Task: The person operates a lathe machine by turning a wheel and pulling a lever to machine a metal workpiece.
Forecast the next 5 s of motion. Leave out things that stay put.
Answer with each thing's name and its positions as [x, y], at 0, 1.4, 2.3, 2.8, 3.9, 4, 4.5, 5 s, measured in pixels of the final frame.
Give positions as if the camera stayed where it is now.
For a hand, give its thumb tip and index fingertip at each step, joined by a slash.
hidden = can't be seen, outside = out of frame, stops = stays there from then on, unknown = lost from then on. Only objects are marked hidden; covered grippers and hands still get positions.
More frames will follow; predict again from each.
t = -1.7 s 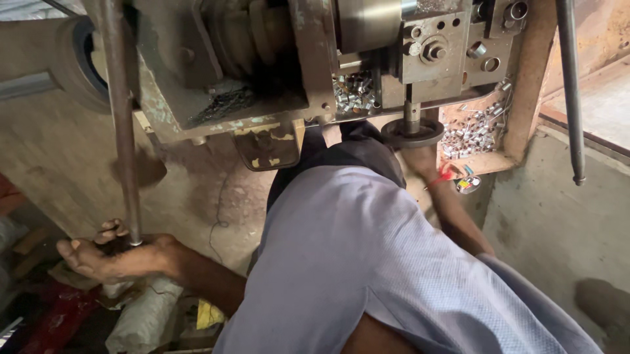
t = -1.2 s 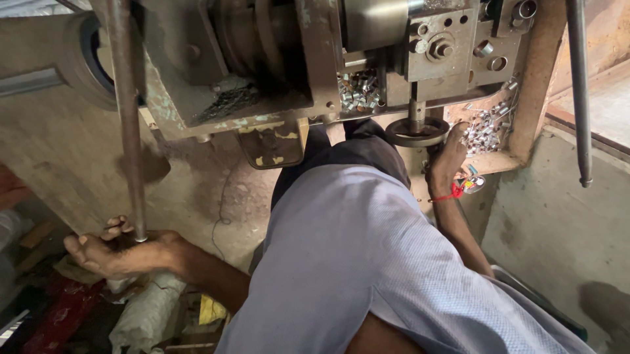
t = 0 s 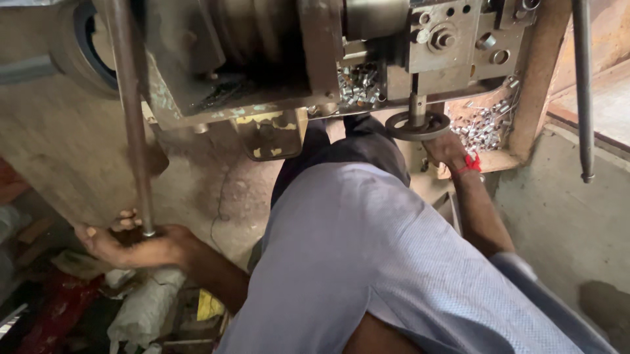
left hand: [101, 251]/[65, 242] [87, 240]/[67, 230] [83, 243]/[68, 229] [84, 241]/[65, 230] [84, 241]/[65, 231] [85, 241]/[65, 230] [134, 216]/[89, 231] [85, 241]/[66, 230]
right hand: [413, 132]/[406, 127] [461, 125]/[431, 126] [399, 132]/[405, 121] [393, 142]/[392, 142] [392, 134]/[393, 132] [434, 133]/[426, 137] [402, 133]/[398, 125] [388, 147]/[393, 145]

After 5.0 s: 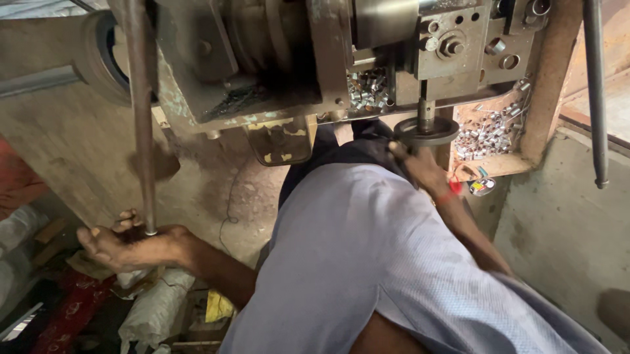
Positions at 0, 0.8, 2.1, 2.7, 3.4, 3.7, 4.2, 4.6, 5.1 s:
right hand: [396, 147]/[401, 146] [480, 116]/[454, 137] [437, 132]/[430, 130] [476, 121]/[440, 121] [404, 134]/[400, 137] [406, 155]/[405, 164] [414, 145]/[404, 149] [426, 137]/[413, 145] [480, 119]/[440, 121]

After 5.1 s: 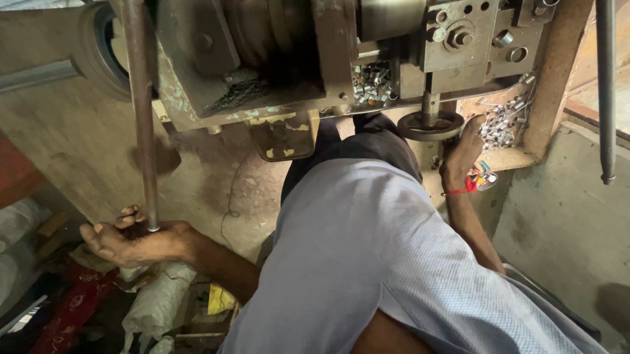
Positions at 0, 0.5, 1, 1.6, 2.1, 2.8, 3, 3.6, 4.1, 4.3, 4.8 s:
left hand: [100, 233]/[83, 223] [100, 230]/[82, 222] [120, 239]/[104, 224] [103, 231]/[89, 221] [101, 233]/[85, 222] [99, 231]/[82, 221] [104, 232]/[87, 220] [99, 232]/[83, 222] [102, 233]/[83, 224] [102, 233]/[84, 223] [101, 228]/[82, 221]
right hand: [485, 118]/[445, 119] [408, 131]/[408, 131] [422, 131]/[426, 134] [404, 139]/[402, 134] [486, 117]/[450, 118] [448, 133]/[441, 136] [418, 148]/[411, 159] [447, 132]/[438, 128] [477, 119]/[444, 116] [483, 116]/[446, 116] [411, 133]/[414, 132]

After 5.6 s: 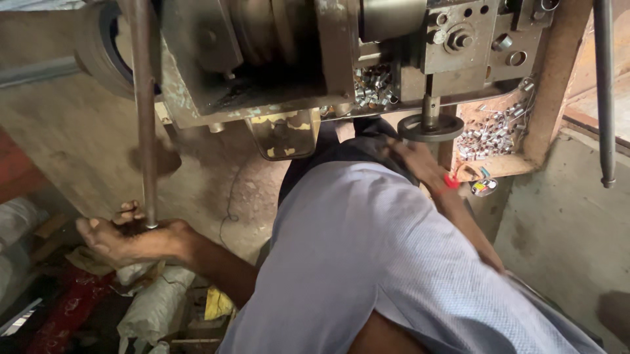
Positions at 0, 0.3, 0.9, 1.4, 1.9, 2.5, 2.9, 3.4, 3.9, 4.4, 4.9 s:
left hand: [95, 227]/[76, 217] [97, 227]/[76, 220] [99, 228]/[79, 219] [98, 231]/[79, 220] [114, 229]/[94, 218] [98, 234]/[82, 221] [99, 230]/[82, 220] [102, 233]/[88, 221] [101, 232]/[83, 221] [119, 222]/[109, 215] [100, 232]/[85, 217]
right hand: [404, 146]/[399, 150] [412, 133]/[409, 127] [478, 119]/[445, 126] [398, 133]/[395, 133] [411, 132]/[412, 136] [417, 130]/[416, 123] [475, 118]/[440, 118] [476, 121]/[449, 131] [436, 141]/[426, 145] [408, 139]/[404, 143] [418, 138]/[417, 133]

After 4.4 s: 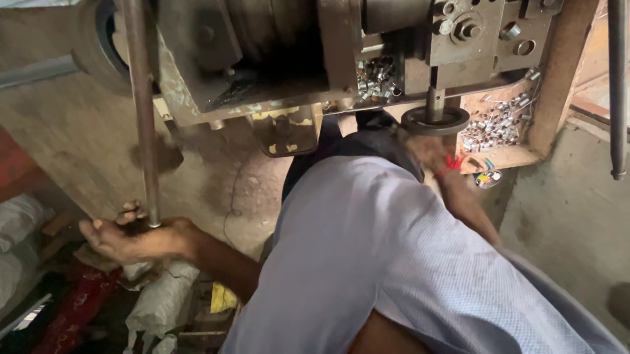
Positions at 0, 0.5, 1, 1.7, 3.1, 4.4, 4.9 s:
left hand: [120, 221]/[110, 214] [101, 231]/[86, 216] [102, 232]/[85, 218] [152, 227]/[106, 221] [105, 254]/[91, 223] [149, 220]/[107, 223] [106, 228]/[87, 218]
right hand: [411, 137]/[407, 141] [421, 137]/[420, 131] [489, 114]/[448, 118] [452, 133]/[444, 134] [485, 112]/[448, 114] [416, 131]/[414, 127] [410, 138]/[407, 154]

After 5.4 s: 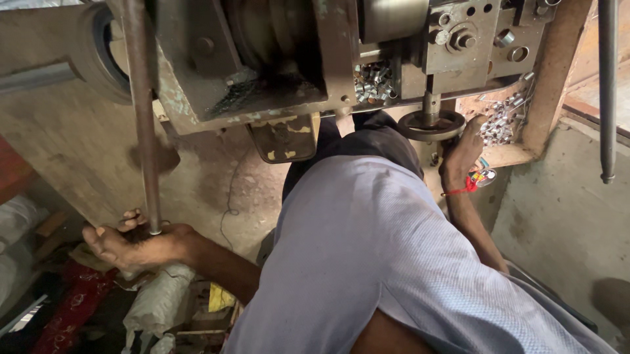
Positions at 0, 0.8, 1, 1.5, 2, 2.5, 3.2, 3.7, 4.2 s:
left hand: [109, 235]/[91, 226] [105, 237]/[90, 219] [129, 218]/[108, 224] [102, 237]/[96, 221] [106, 235]/[94, 224] [104, 238]/[93, 224] [115, 236]/[98, 222] [138, 218]/[104, 227] [103, 233]/[83, 223]
right hand: [484, 118]/[446, 120] [441, 149]/[430, 149] [416, 144]/[411, 139] [444, 134]/[441, 127] [479, 119]/[446, 114] [490, 115]/[461, 136] [400, 150]/[403, 143] [437, 140]/[431, 137] [473, 123]/[441, 123]

